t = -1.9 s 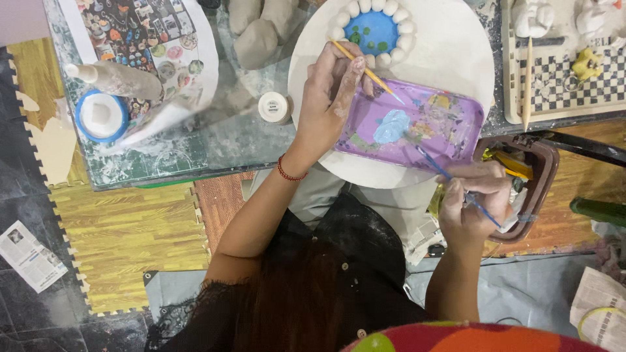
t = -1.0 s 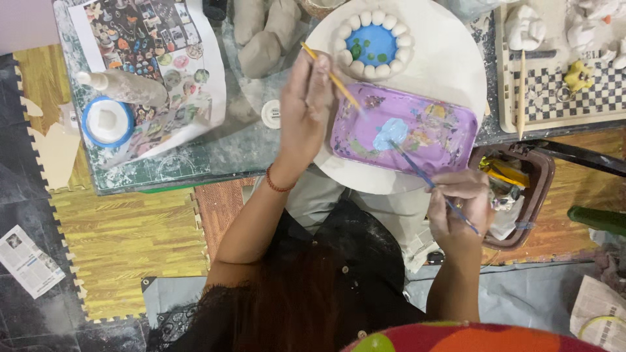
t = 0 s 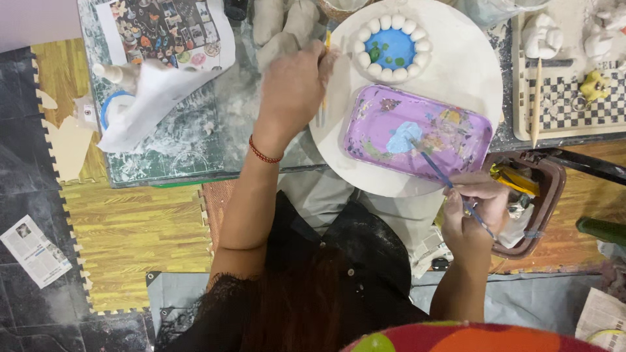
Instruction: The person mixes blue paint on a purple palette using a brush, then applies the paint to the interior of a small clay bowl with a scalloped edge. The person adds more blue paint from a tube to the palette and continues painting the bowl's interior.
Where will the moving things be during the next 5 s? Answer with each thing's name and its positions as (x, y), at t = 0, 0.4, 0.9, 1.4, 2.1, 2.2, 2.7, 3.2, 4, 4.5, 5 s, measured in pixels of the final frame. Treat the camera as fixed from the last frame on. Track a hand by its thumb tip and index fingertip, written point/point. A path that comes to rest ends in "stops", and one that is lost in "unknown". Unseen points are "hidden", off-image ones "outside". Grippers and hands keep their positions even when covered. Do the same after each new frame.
thin yellow paintbrush: (325, 76) (327, 59) hidden hidden (335, 66) stops
long blue paintbrush: (451, 188) (455, 188) (451, 188) (463, 185) (531, 199) (530, 204) (536, 246) (533, 258) (563, 266) (554, 264) (571, 262)
scalloped clay bowl with blue interior: (391, 49) (391, 49) (391, 49) (400, 44) (428, 94) (426, 127) (441, 179) (452, 205) (469, 230) (475, 222) (473, 224)
left hand: (333, 55)/(320, 59) (338, 58)/(318, 47) (400, 81)/(383, 12) (406, 83)/outside (423, 147)/(412, 42) (417, 178)/(423, 74) (417, 229)/(427, 133) (422, 246)/(448, 174) (447, 256)/(465, 212) (447, 252)/(443, 162) (454, 247)/(458, 184)
right hand: (450, 191)/(467, 191) (451, 191)/(470, 191) (450, 188)/(465, 190) (466, 187)/(477, 188) (552, 211)/(535, 218) (551, 220)/(542, 222) (562, 261)/(566, 252) (555, 262)/(570, 260) (604, 303)/(574, 284) (578, 295)/(563, 270) (589, 294)/(574, 267)

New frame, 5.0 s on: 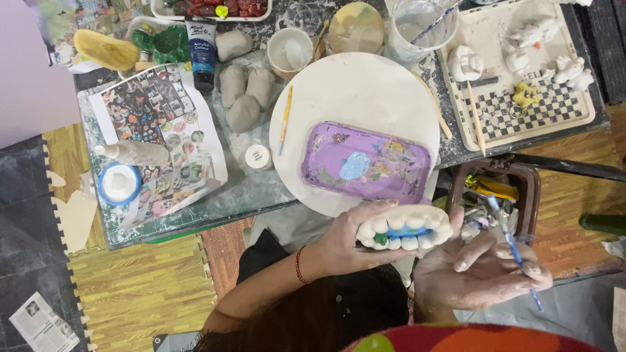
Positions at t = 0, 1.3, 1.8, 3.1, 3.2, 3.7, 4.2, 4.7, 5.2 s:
long blue paintbrush: (515, 252) (520, 212) (504, 192) (574, 239) (574, 238) (554, 272) (499, 273) (494, 286) (487, 277)
scalloped clay bowl with blue interior: (404, 229) (402, 249) (394, 194) (411, 251) (410, 251) (407, 216) stops
left hand: (410, 255)/(398, 199) (403, 202)/(434, 209) (365, 182)/(405, 178) (384, 200)/(413, 219) (378, 203)/(409, 217) (378, 213)/(434, 200) (398, 217)/(433, 192) stops
right hand: (535, 279)/(519, 256) (539, 248)/(521, 229) (514, 223)/(497, 209) (453, 265)/(469, 277) (448, 270)/(463, 279) (548, 293)/(581, 277) (517, 279)/(560, 275) (516, 297)/(548, 283) (504, 298)/(520, 282)

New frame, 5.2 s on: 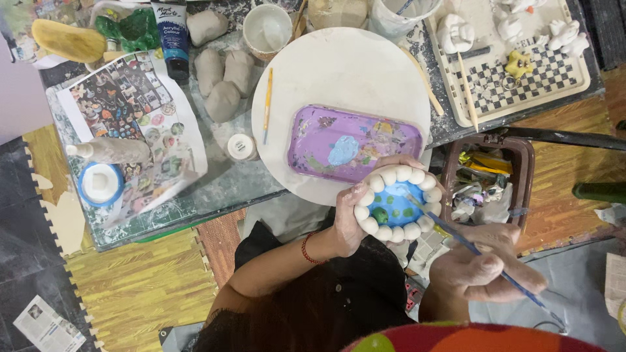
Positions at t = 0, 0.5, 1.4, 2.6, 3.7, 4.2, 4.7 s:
long blue paintbrush: (483, 258) (478, 256) (465, 251) (476, 234) (522, 142) (528, 158) (521, 162)
scalloped clay bowl with blue interior: (398, 203) (395, 199) (394, 196) (393, 194) (365, 145) (382, 154) (383, 151)
left hand: (391, 200)/(423, 170) (389, 198)/(420, 168) (387, 195)/(417, 167) (386, 191)/(415, 165) (329, 131)/(382, 95) (345, 130)/(403, 93) (346, 134)/(407, 97)
right hand: (501, 279)/(518, 262) (489, 266)/(497, 253) (472, 259)/(509, 251) (493, 236)/(500, 225) (571, 154)/(531, 141) (570, 165)/(541, 149) (557, 168)/(536, 151)

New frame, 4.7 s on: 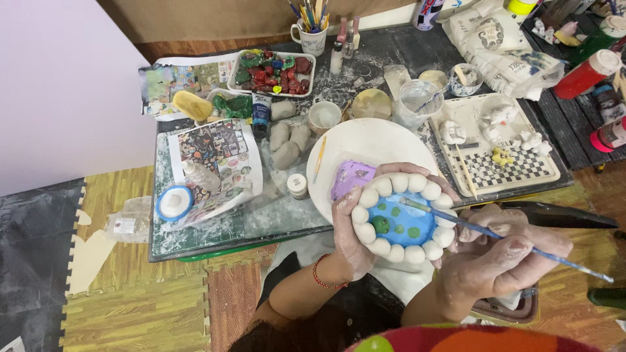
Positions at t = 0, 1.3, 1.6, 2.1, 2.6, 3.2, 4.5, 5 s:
long blue paintbrush: (501, 238) (497, 241) (516, 245) (479, 202) (463, 193) (405, 161) (480, 189) hidden
scalloped clay bowl with blue interior: (403, 217) (401, 212) (393, 202) (344, 149) (357, 160) stops
blue acrylic paint tube: (261, 110) (261, 110) (261, 110) (261, 110) (261, 110) (261, 110) (381, 186) (375, 241)
black paint tube cap: (260, 130) (260, 130) (260, 130) (260, 130) (260, 130) (260, 130) (316, 206) (328, 208)
left hand: (377, 204)/(417, 188) (379, 193)/(419, 183) (371, 178)/(412, 175) (319, 125)/(342, 131) (338, 144)/(342, 137) (273, 177)/(265, 174) (345, 211)/(341, 182) (335, 183)/(348, 198)
right hand: (524, 240)/(511, 233) (522, 243)/(512, 233) (545, 247)/(533, 241) (487, 203)/(473, 200) (479, 200)/(470, 200) (384, 158)/(381, 162) (443, 167)/(449, 166) (420, 271)/(416, 225)

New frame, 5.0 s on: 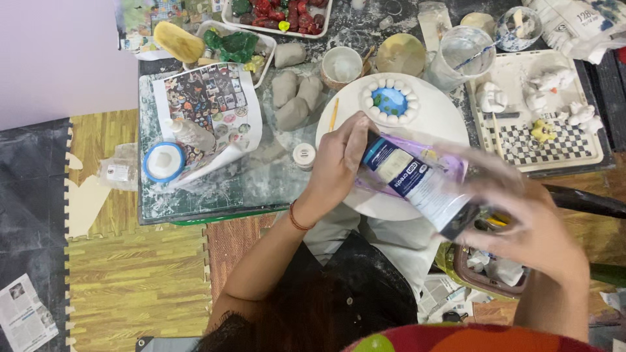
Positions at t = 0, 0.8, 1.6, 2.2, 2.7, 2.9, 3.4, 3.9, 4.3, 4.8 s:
long blue paintbrush: hidden hidden (553, 189) (465, 211) (455, 220) (477, 181) (583, 272) (524, 279) (517, 274) (528, 259)
blue acrylic paint tube: (421, 186) (415, 176) (428, 186) (446, 197) (426, 193) (413, 172) (401, 205) (401, 210) stops
black paint tube cap: (365, 145) (359, 153) (379, 192) (385, 183) (371, 195) (346, 173) (359, 216) (360, 228) stops
left hand: (362, 123)/(373, 142) (370, 139)/(367, 140) (395, 168)/(375, 208) (400, 210)/(397, 175) (420, 214)/(392, 189) (398, 191)/(366, 164) (394, 224)/(373, 202) (392, 228)/(369, 220) (390, 230)/(369, 227) (390, 229)/(368, 226)
right hand: (450, 224)/(452, 174) (422, 225)/(432, 161) (463, 168)/(446, 157) (432, 212)/(445, 168) (415, 213)/(439, 172) (443, 209)/(478, 165) (604, 286)/(593, 252) (583, 316)/(547, 269) (565, 304)/(537, 265) (604, 285)/(549, 250)

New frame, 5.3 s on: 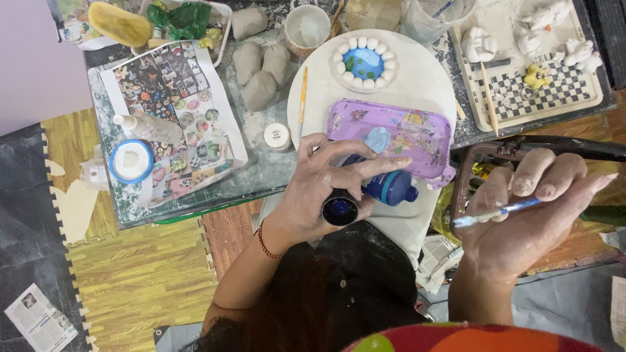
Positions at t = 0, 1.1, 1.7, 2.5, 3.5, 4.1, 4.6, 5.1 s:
long blue paintbrush: (518, 205) (415, 163) (421, 167) (422, 163) (425, 166) (430, 180) (426, 171) (434, 172)
blue acrylic paint tube: (385, 184) (352, 143) (355, 139) (357, 138) (336, 112) (326, 107) (326, 107) hidden
black paint tube cap: (339, 208) (314, 170) (318, 163) (320, 162) (313, 153) (304, 150) (303, 150) hidden
left hand: (375, 203)/(352, 203) (349, 160)/(321, 148) (352, 158)/(323, 146) (354, 154)/(326, 143) (344, 135)/(322, 140) (334, 129)/(315, 136) (336, 129)/(315, 136) unknown
right hand: (605, 193)/(537, 209) (401, 157)/(414, 159) (405, 154)/(415, 158) (410, 153)/(419, 156) (412, 156)/(418, 157) (411, 164)/(412, 165) (414, 158)/(420, 165) (421, 158)/(420, 162)

